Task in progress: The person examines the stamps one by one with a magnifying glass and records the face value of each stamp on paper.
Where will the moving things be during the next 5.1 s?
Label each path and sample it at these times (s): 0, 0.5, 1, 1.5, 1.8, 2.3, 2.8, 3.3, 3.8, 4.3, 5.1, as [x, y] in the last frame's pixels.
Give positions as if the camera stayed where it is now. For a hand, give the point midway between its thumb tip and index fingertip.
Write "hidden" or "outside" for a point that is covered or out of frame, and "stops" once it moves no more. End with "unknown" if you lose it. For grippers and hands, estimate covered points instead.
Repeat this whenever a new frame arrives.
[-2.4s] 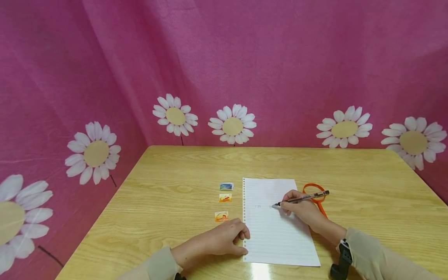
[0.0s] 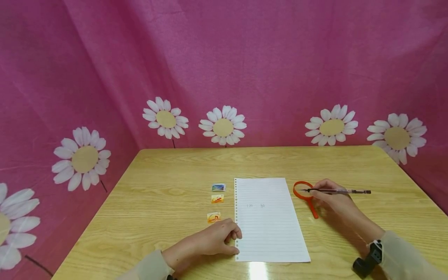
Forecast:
black ballpoint pen: [336, 191] [349, 191] [357, 190] [359, 189] [358, 190] [356, 195] [345, 202] [337, 211] stops
left hand: [241, 241] [241, 241] [241, 241] [240, 241] [241, 240] [241, 240] [241, 241] [241, 240] [240, 240] [234, 216] [216, 191]
right hand: [310, 187] [320, 185] [328, 182] [329, 182] [332, 181] [340, 177] [332, 181] [321, 190] [320, 191] [320, 190] [315, 196]

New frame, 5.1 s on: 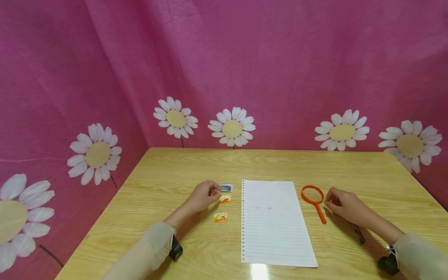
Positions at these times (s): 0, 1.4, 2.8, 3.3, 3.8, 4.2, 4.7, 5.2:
orange magnifying glass: [315, 201] [315, 200] [303, 193] [290, 194] [277, 191] [267, 190] [257, 189] [250, 188]
right hand: [323, 200] [320, 214] [317, 204] [304, 201] [291, 197] [282, 195] [274, 193] [267, 191]

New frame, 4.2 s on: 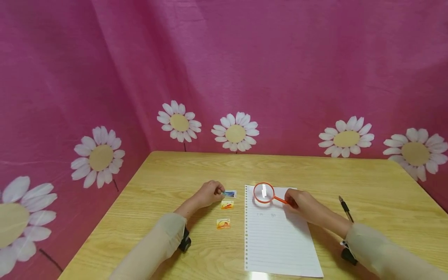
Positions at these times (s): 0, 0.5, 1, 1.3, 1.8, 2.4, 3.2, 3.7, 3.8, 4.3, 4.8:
orange magnifying glass: [270, 196] [261, 194] [254, 194] [251, 194] [247, 194] [245, 194] [245, 194] [247, 195] [248, 195] [256, 194] [265, 196]
right hand: [286, 201] [278, 199] [271, 197] [269, 197] [264, 197] [263, 196] [262, 196] [264, 196] [265, 196] [274, 197] [282, 198]

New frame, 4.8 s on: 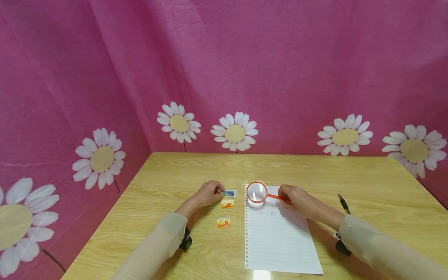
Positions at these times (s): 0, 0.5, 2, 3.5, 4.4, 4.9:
orange magnifying glass: [264, 194] [271, 194] [299, 197] [330, 202] [323, 207] [323, 209]
right hand: [281, 196] [289, 197] [317, 202] [345, 210] [330, 223] [329, 226]

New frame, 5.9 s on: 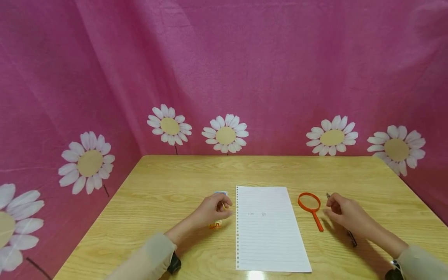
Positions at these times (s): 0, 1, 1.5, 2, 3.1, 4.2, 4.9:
black ballpoint pen: [342, 220] [341, 220] [342, 220] [345, 218] [352, 216] [315, 195] [305, 197]
left hand: [234, 207] [248, 249] stops
right hand: [324, 206] [326, 198] [329, 198] [329, 192] [342, 196] [294, 205] [285, 206]

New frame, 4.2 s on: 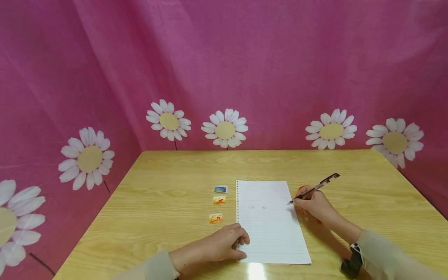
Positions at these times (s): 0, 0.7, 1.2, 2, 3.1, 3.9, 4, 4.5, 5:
black ballpoint pen: [314, 188] [304, 191] [302, 192] [301, 192] [302, 193] [303, 193] [303, 194] [302, 193] [306, 194]
right hand: [293, 198] [285, 199] [284, 200] [283, 200] [285, 200] stops

